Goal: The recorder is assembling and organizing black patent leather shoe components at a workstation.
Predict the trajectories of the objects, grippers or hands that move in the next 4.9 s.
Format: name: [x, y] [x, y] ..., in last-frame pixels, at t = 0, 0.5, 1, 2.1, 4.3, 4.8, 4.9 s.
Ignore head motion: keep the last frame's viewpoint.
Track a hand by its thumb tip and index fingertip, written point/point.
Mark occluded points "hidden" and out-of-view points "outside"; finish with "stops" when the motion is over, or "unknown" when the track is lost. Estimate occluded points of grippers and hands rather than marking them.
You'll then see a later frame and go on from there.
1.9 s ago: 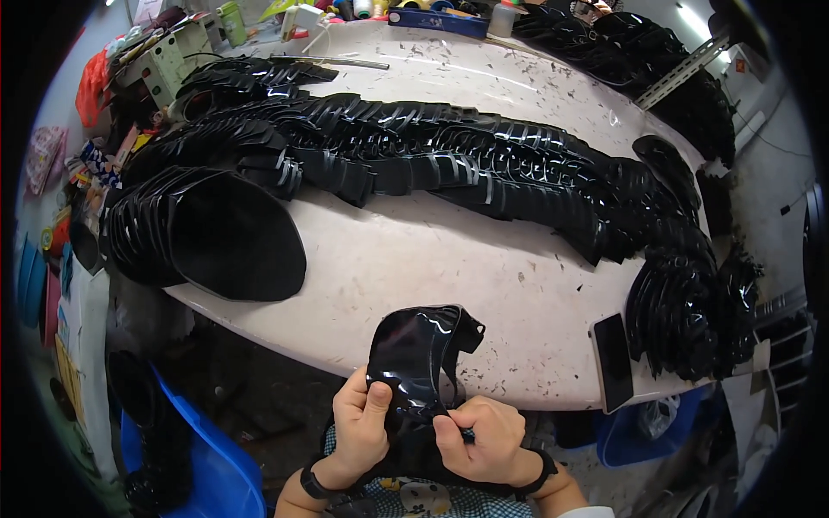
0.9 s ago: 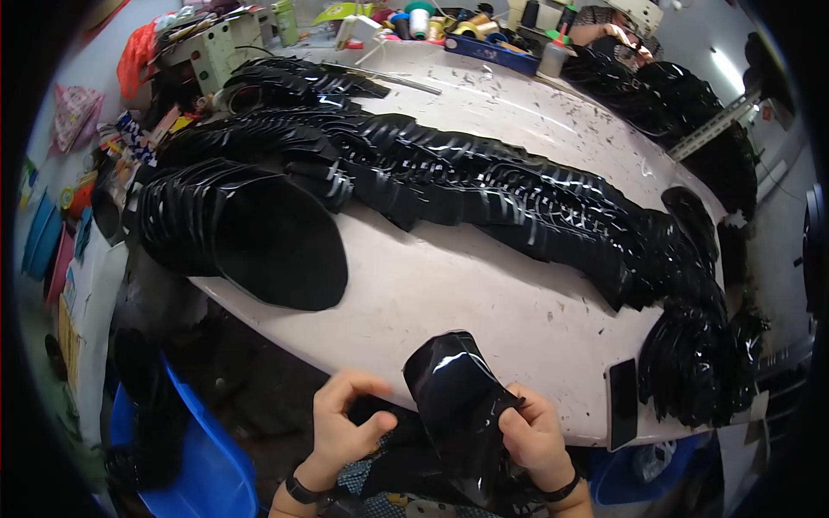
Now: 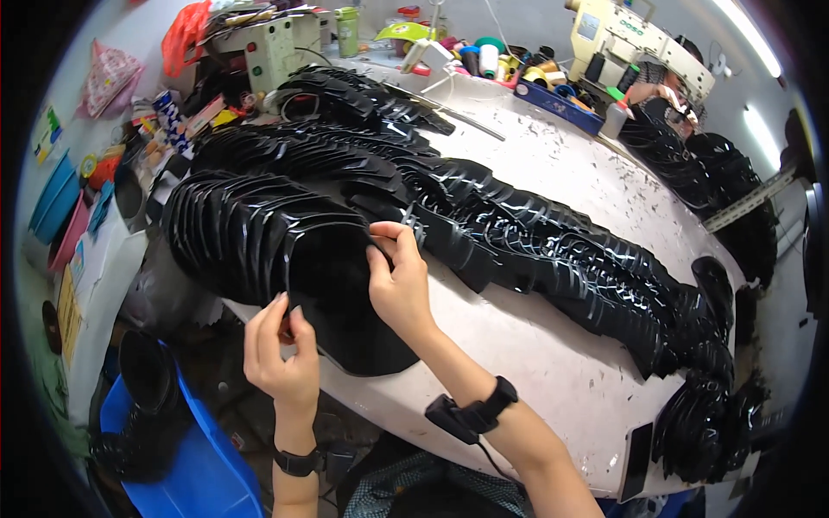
black patent shoe upper: [347, 291] [364, 294] stops
bundle of black patent vamp pieces: [560, 253] [560, 253] [569, 255] [654, 245] [536, 385] [518, 393] [519, 393]
left hand: [290, 311]/[284, 299] [297, 316]/[301, 305] [454, 416]/[468, 411] [477, 431]/[476, 401] [580, 464]/[583, 442] [559, 475]/[555, 456] [560, 472]/[560, 450]
right hand: [372, 247]/[379, 227] [540, 323]/[531, 320] [581, 263]/[595, 273] [725, 293]/[724, 272] unknown

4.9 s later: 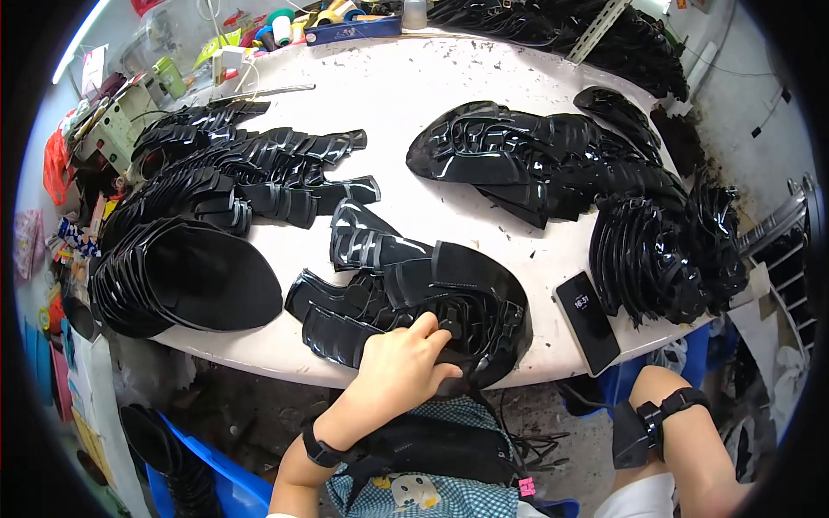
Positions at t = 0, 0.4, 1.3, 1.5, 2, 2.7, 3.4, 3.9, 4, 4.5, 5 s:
black patent heel piece with strap: hidden hidden [670, 219] [604, 269] [430, 419] [421, 473] [395, 455] [407, 441] [402, 443] [424, 442] [432, 438]
black patent vamp piece: hidden hidden hidden hidden hidden [437, 358] [475, 306] [425, 401] [422, 403] [410, 388] [444, 363]
left hand: [457, 367]/[442, 342] [458, 379]/[445, 343] [445, 375]/[442, 359] [454, 385]/[438, 340] [416, 423]/[411, 357] [407, 471]/[404, 455] [377, 443]/[381, 422] [392, 423]/[404, 383] [402, 427]/[407, 376] [417, 428]/[421, 416] [408, 411]/[414, 402]

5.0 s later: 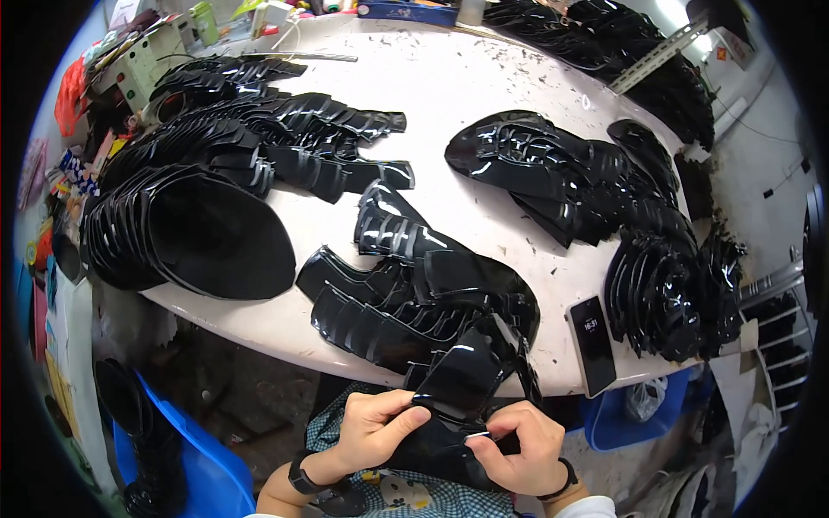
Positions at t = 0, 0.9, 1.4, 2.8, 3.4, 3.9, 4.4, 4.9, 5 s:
black patent heel piece with strap: [447, 443] [454, 453] [425, 457] [412, 450] [428, 465] [404, 456] [388, 461] [399, 464] [397, 463]
black patent vamp piece: [473, 369] [478, 381] [387, 393] [369, 491] [408, 500] [427, 486] [442, 484] stops
left hand: [427, 413]/[431, 404] [459, 444]/[461, 425] [420, 465]/[425, 410] [402, 432]/[421, 405] [433, 448]/[435, 438] [379, 430]/[382, 405] [368, 441]/[367, 419] [413, 473]/[420, 450] [413, 472]/[416, 454]
right hand: [455, 452]/[487, 422] [461, 449]/[497, 436] [432, 450]/[452, 433] outside/[384, 512] [442, 453]/[452, 435] [468, 465]/[442, 441] [484, 399]/[452, 438] [419, 480]/[405, 422] [418, 477]/[403, 415]

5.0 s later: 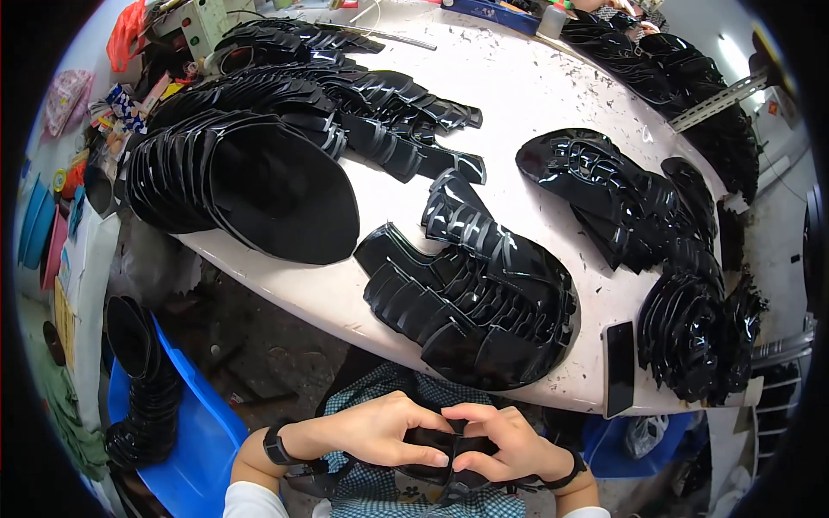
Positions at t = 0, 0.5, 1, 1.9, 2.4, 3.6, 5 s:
black patent heel piece with strap: [431, 451] [431, 444] [440, 433] [455, 428] [422, 433] [389, 418] [247, 172]
black patent vamp piece: [474, 473] [473, 470] [479, 463] [480, 450] [466, 385] [394, 342] [298, 238]
left hand: [447, 461]/[448, 444] [449, 461]/[447, 447] [448, 457]/[449, 431] [454, 455]/[456, 439] [440, 452]/[431, 423] [362, 366]/[383, 361] [252, 219]/[243, 217]
right hand: [450, 467]/[449, 402] [446, 463]/[453, 407] [456, 439]/[463, 428] [447, 426]/[462, 411] [486, 451]/[461, 398] [403, 414]/[420, 410] [292, 188]/[292, 172]

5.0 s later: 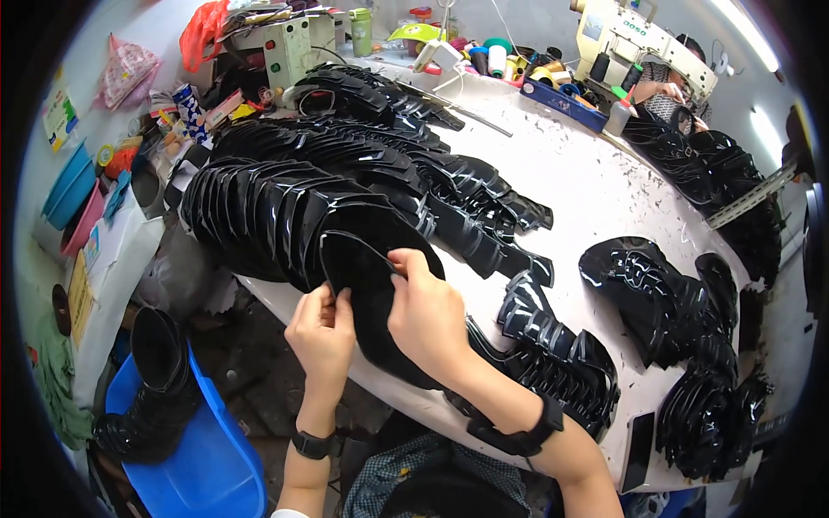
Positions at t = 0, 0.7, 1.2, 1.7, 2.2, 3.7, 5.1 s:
nested stack of black shoe uppers: [291, 233] [309, 232] [306, 230] [278, 220] [278, 222] [280, 235] [280, 235]
black patent vamp piece: [386, 317] [412, 292] [397, 283] [344, 282] stops
left hand: [345, 292]/[334, 288] [351, 287]/[303, 256] [271, 256]/[227, 250] [240, 253]/[223, 246] [301, 266]/[294, 230] [512, 425]/[524, 419] [548, 477]/[558, 473]
right hand: [400, 276]/[400, 260] [407, 256]/[420, 214] [394, 241]/[399, 216] [347, 237]/[357, 205] [408, 327]/[408, 262] [610, 459]/[645, 449] [688, 414]/[695, 415]

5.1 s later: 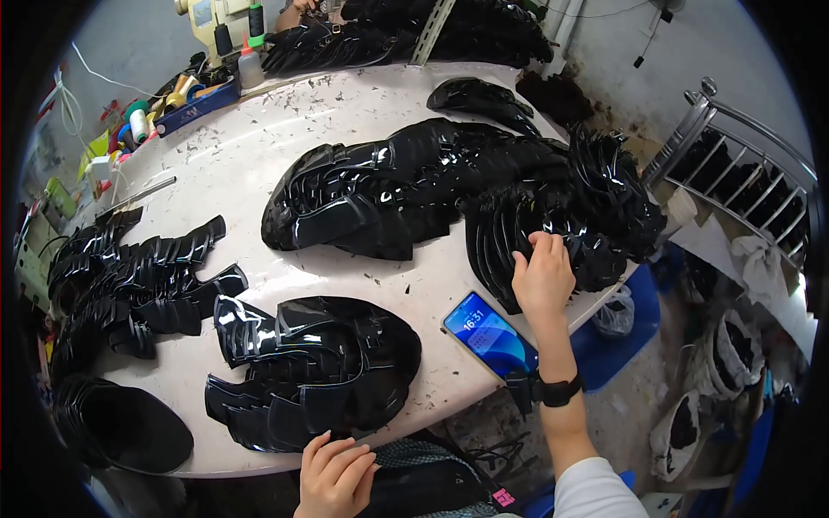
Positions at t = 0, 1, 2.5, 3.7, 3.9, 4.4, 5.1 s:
black patent heel piece with strap: [551, 233] [572, 253] outside [351, 508] [356, 509] [342, 495] [354, 490]
black patent vamp piece: hidden hidden [320, 377] [316, 476] [321, 480] [289, 425] [312, 408]
left hand: [370, 463]/[371, 456] [371, 474]/[360, 453] outside/[345, 512] [331, 500]/[325, 461] [336, 499]/[337, 474] [312, 476]/[316, 471] [321, 469]/[328, 469]
right hand: [520, 252]/[531, 247] [577, 315]/[578, 290] [349, 447]/[326, 425] [332, 469]/[333, 464] [336, 475]/[336, 470] [343, 511]/[352, 461] [356, 468]/[363, 455]

